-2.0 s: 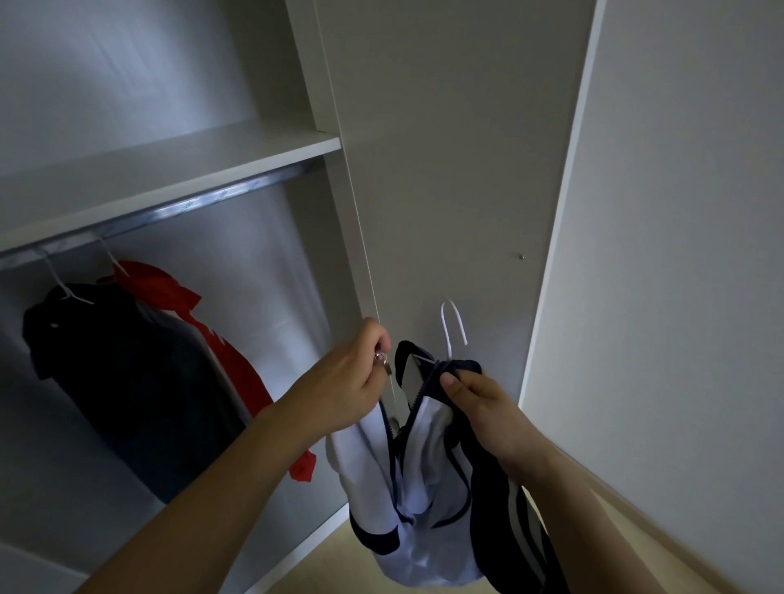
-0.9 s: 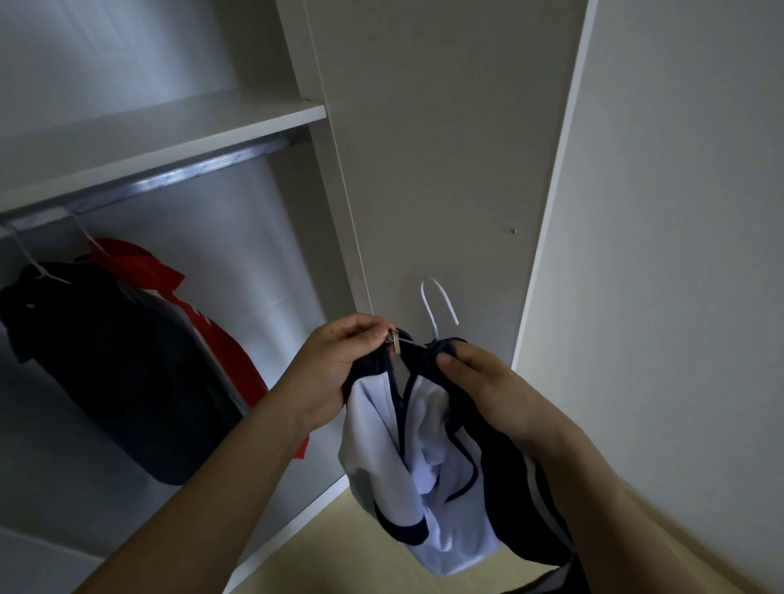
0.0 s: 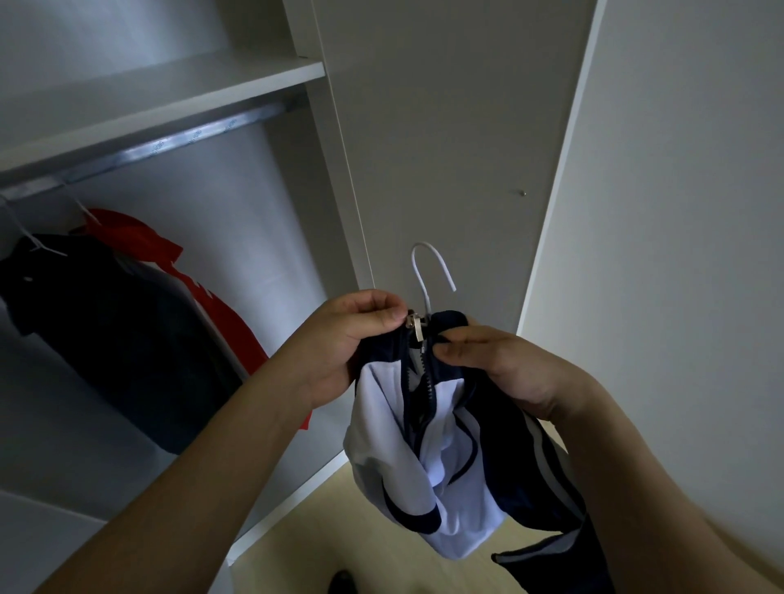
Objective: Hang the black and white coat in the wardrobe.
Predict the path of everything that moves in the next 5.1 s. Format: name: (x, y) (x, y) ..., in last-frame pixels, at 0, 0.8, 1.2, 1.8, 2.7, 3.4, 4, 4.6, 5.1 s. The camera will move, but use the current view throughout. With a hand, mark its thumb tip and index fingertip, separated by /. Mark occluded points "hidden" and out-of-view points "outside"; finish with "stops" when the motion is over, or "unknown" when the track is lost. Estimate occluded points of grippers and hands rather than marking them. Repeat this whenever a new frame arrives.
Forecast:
black and white zip coat: (447, 441) (448, 443) (447, 445) (455, 442) (450, 406) (399, 393) (323, 355) (246, 319) (237, 303)
white wire hanger: (428, 306) (426, 315) (424, 317) (430, 307) (461, 263) (430, 277) (321, 254) (238, 219) (247, 159)
left hand: (405, 318)/(408, 313) (413, 339)/(416, 332) (414, 348)/(418, 344) (405, 347)/(410, 336) (402, 421)/(390, 436) (350, 274)/(357, 289) (272, 252)/(283, 267) (192, 215)/(200, 237) (134, 289)/(96, 287)
right hand: (431, 352)/(427, 367) (433, 360)/(419, 375) (432, 362)/(424, 380) (430, 339)/(420, 356) (441, 293)/(427, 311) (406, 334)/(399, 335) (308, 306)/(319, 314) (239, 244)/(252, 260) (237, 214)/(236, 224)

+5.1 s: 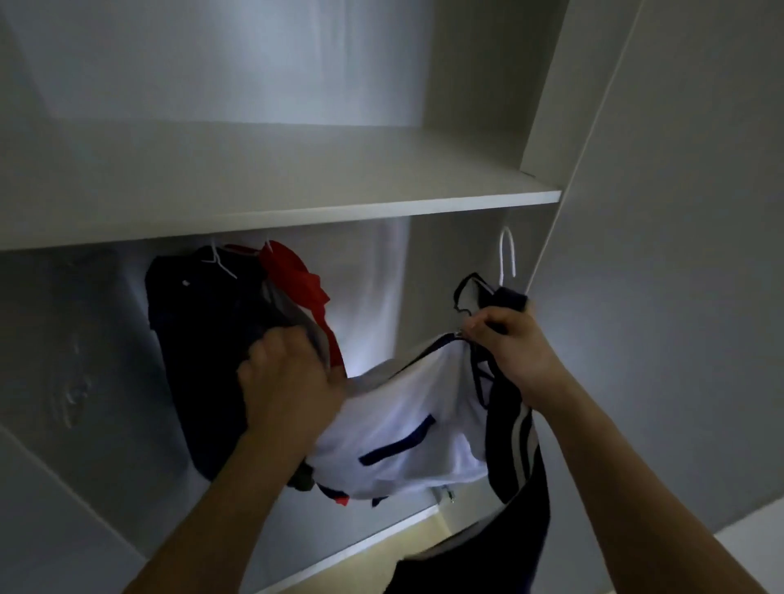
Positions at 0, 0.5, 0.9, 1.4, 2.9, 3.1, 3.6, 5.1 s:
black and white zip coat: (441, 423) (429, 459) (429, 444) (421, 429) (477, 426) (470, 414) (459, 413) (350, 337)
white wire hanger: (501, 279) (486, 282) (478, 285) (495, 274) (536, 254) (512, 248) (531, 264) (313, 253)
left hand: (338, 367)/(299, 349) (384, 404)/(366, 414) (435, 367)/(419, 389) (328, 280)/(321, 295) (419, 415)/(396, 392) (464, 339)/(446, 353) (390, 340)/(376, 328) (340, 313)/(344, 322)
right hand: (463, 323)/(462, 335) (461, 334)/(459, 338) (452, 328)/(453, 334) (464, 323)/(466, 337) (501, 266)/(490, 289) (482, 263)/(478, 289) (482, 262)/(473, 275) (402, 318)/(400, 296)

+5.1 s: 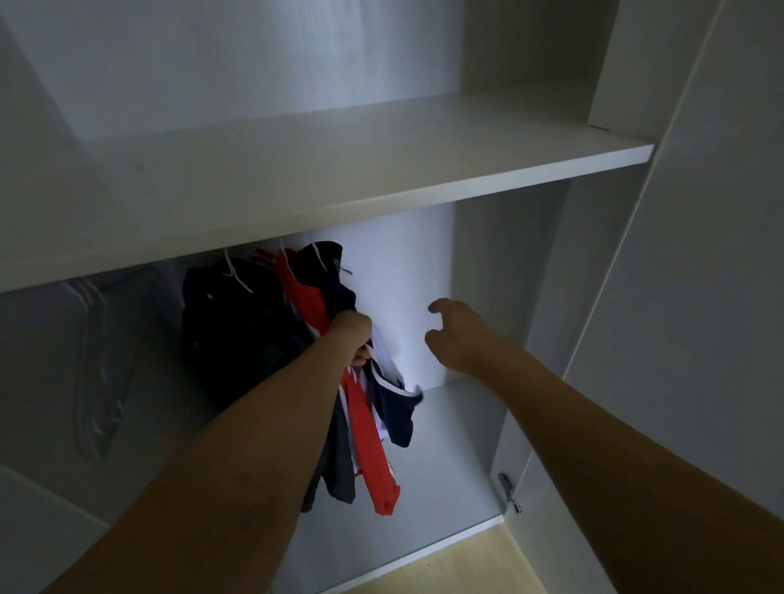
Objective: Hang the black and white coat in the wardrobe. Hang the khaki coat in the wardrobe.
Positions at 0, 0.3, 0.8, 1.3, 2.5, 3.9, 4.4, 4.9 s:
black and white zip coat: (374, 355) (381, 332) (400, 403) stops
left hand: (366, 324)/(369, 336) (415, 359)/(405, 356) outside unknown
right hand: (434, 331)/(432, 302) (515, 384)/(511, 343) outside unknown

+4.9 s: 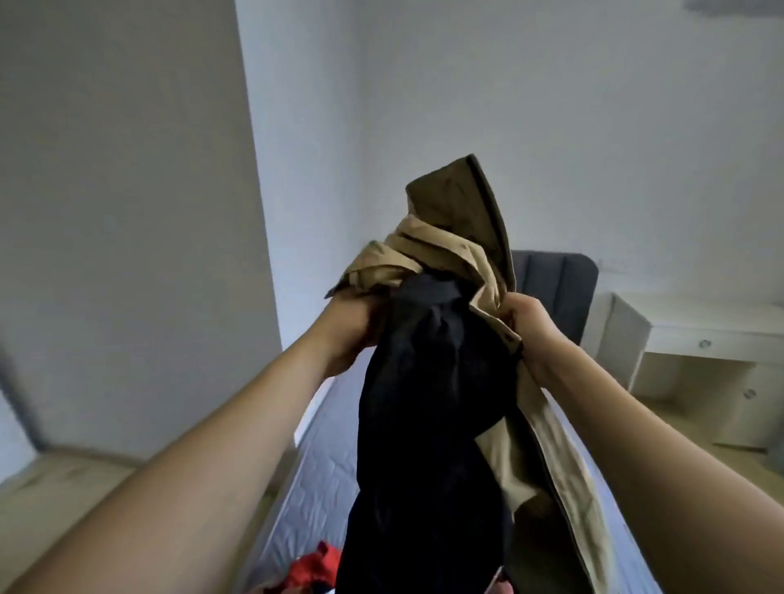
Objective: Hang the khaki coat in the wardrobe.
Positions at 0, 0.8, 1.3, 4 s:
khaki coat with black sleeves: (447, 392) (53, 381) outside outside
left hand: (398, 298)/(408, 289) outside outside outside
right hand: (497, 315)/(499, 317) outside outside outside

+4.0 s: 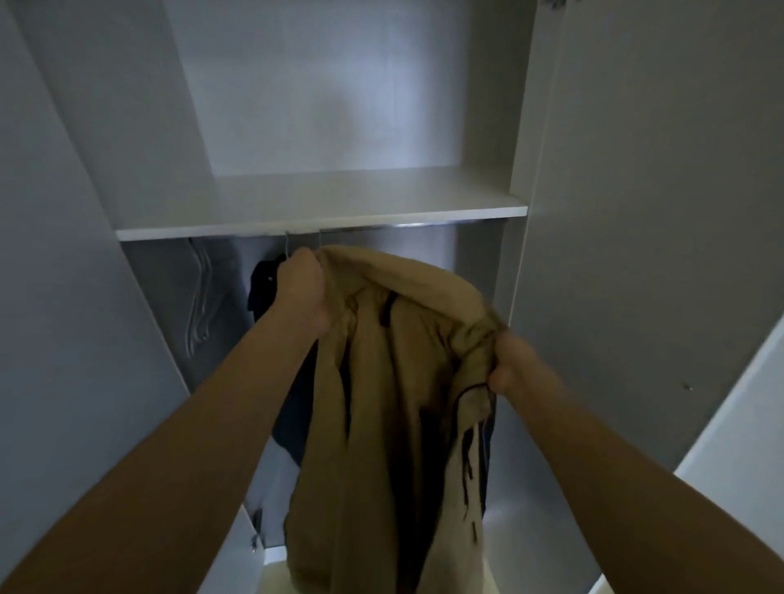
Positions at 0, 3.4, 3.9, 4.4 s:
khaki coat with black sleeves: (392, 410) (411, 365) (409, 370) (406, 345)
right hand: (482, 334)/(467, 334) (444, 254)/(456, 267) (459, 253)/(464, 267) (431, 248)/(428, 258)

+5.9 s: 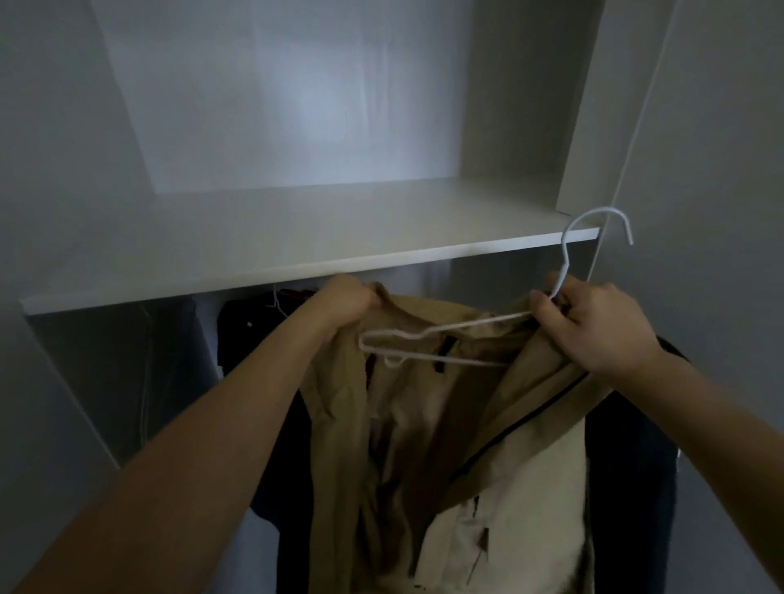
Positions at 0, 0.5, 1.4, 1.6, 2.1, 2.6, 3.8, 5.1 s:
khaki coat with black sleeves: (466, 441) (469, 443) (468, 413) (478, 416) (490, 426) (521, 448) (462, 475) (469, 466)
white wire hanger: (539, 306) (495, 320) (507, 250) (529, 233) (551, 233) (666, 285) (510, 318) (550, 355)
left hand: (379, 300)/(376, 312) (443, 267)/(455, 271) (448, 226)/(463, 221) (495, 359)/(466, 323) (442, 457)/(434, 435) (418, 414)/(426, 394) (458, 400)/(449, 377) (408, 388)/(437, 394)
right hand: (533, 291)/(544, 314) (468, 340)/(499, 328) (496, 326)/(511, 305) (506, 305)/(522, 286) (517, 300)/(534, 288) (616, 343)/(687, 323) (480, 387)/(481, 389) (528, 438)/(526, 351)

